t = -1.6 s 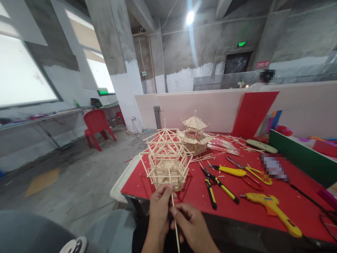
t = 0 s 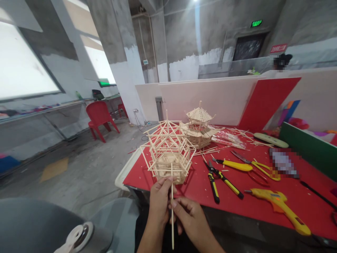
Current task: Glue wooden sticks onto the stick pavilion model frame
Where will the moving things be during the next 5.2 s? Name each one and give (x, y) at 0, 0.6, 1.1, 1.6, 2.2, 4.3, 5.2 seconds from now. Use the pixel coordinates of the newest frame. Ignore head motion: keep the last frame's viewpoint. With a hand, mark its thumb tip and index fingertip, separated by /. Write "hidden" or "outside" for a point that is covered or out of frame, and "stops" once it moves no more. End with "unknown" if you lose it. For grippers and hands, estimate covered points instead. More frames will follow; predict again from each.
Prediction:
long wooden stick: (172, 206) (172, 206) (171, 205) (170, 202) (187, 215) (196, 176) (196, 176)
left hand: (174, 177)/(176, 179) (175, 173)/(176, 176) (174, 173)/(176, 175) (170, 178)/(170, 176) (180, 230)/(199, 234) (185, 183)/(185, 181) unknown
right hand: (171, 201)/(169, 214) (171, 201)/(169, 215) (170, 202)/(168, 214) (168, 213)/(168, 214) (183, 193)/(176, 200) (202, 135)/(203, 133) (172, 162)/(171, 160)

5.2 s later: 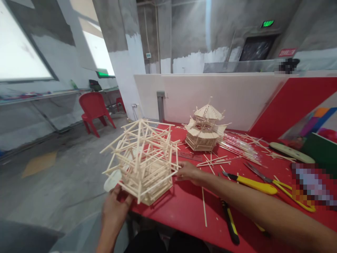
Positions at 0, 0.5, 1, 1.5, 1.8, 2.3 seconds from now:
right hand: (173, 175)/(171, 172) (169, 129)/(173, 125) unknown

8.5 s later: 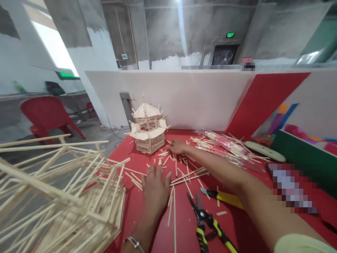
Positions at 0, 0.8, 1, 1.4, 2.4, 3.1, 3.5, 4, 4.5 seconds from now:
clear plastic bag of sticks: (226, 149) (214, 137) (212, 136) (207, 132) (183, 144) (213, 148) stops
left hand: (167, 173)/(161, 166) (168, 173)/(163, 167) (168, 172)/(163, 166) (170, 172)/(164, 167) (170, 174)/(165, 167) (169, 179)/(167, 169) (170, 176)/(164, 168) (158, 165)/(149, 160) (155, 164)/(157, 168)
right hand: (167, 146)/(168, 143) (220, 143)/(220, 140) (221, 145)/(223, 138) (215, 136)/(215, 132) (197, 151)/(195, 146) (165, 138)/(165, 135) (174, 151)/(168, 152) (162, 159)/(157, 158) (169, 180)/(171, 171)

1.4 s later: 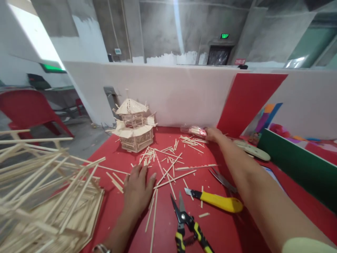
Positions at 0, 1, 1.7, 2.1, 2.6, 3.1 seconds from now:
clear plastic bag of sticks: (196, 131) (172, 143) (201, 147) stops
left hand: (153, 174)/(148, 168) (152, 176)/(149, 168) (152, 181)/(150, 170) (152, 178)/(148, 169) (141, 166)/(132, 160) (137, 165)/(140, 169)
right hand: (204, 135)/(205, 131) (185, 151)/(184, 145) (153, 137)/(153, 134) (161, 150)/(155, 152) (146, 160)/(141, 159) (151, 182)/(155, 172)

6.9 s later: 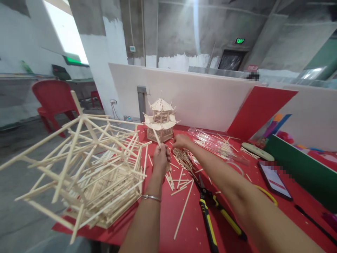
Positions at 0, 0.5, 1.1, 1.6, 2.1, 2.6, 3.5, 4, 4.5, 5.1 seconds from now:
long wooden stick: (184, 209) (184, 209) (184, 209) (184, 209) (184, 209) (184, 209) (184, 209) hidden hidden (174, 161)
yellow utility knife: hidden (236, 192) (236, 192) (236, 192) (236, 192) (236, 192) (233, 186) (230, 182) (236, 189) (236, 189)
short wooden stick piece: (157, 139) (165, 142) (187, 109) (200, 141) hidden hidden hidden hidden hidden hidden
left hand: (164, 143)/(166, 147) (173, 146)/(174, 149) (182, 152)/(176, 143) (189, 161)/(191, 157) (191, 164)/(191, 159) (187, 161)/(187, 157) (189, 176)/(185, 169) (185, 197)/(184, 183) (174, 192)/(174, 193) (178, 165)/(175, 168)
right hand: (171, 147)/(172, 145) (168, 144)/(163, 145) (187, 124)/(184, 125) (204, 150)/(202, 145) (198, 159)/(198, 158) (206, 138)/(204, 137) (255, 199)/(246, 195) (239, 195)/(224, 172) (218, 163)/(216, 162) (221, 153)/(219, 154)

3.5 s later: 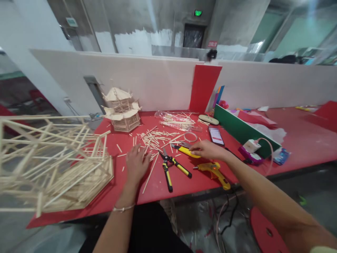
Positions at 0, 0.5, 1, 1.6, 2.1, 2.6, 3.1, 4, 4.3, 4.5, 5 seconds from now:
long wooden stick: (151, 173) hidden hidden (131, 145) (138, 139) hidden hidden hidden hidden hidden hidden
short wooden stick: hidden hidden hidden hidden hidden hidden (129, 149) (128, 167) (126, 168) (127, 166) hidden
short wooden stick: hidden hidden hidden hidden hidden hidden hidden hidden (144, 160) (135, 162) (128, 171)
left hand: (150, 154)/(148, 149) (150, 169)/(149, 160) (140, 169)/(141, 170) (136, 147)/(135, 151) (144, 142)/(145, 146) (139, 153)/(139, 155) (130, 151)/(132, 153) (130, 172)/(133, 169) (128, 171)/(130, 168) (127, 173)/(128, 169) unknown
right hand: (194, 154)/(191, 154) (190, 156)/(181, 143) (177, 138)/(177, 137) (176, 130)/(176, 131) (150, 144)/(155, 146) (177, 124)/(177, 121) (149, 145)/(150, 146) (143, 164)/(145, 162) (147, 160)/(150, 158) (139, 165)/(142, 164) (132, 175)/(134, 179)

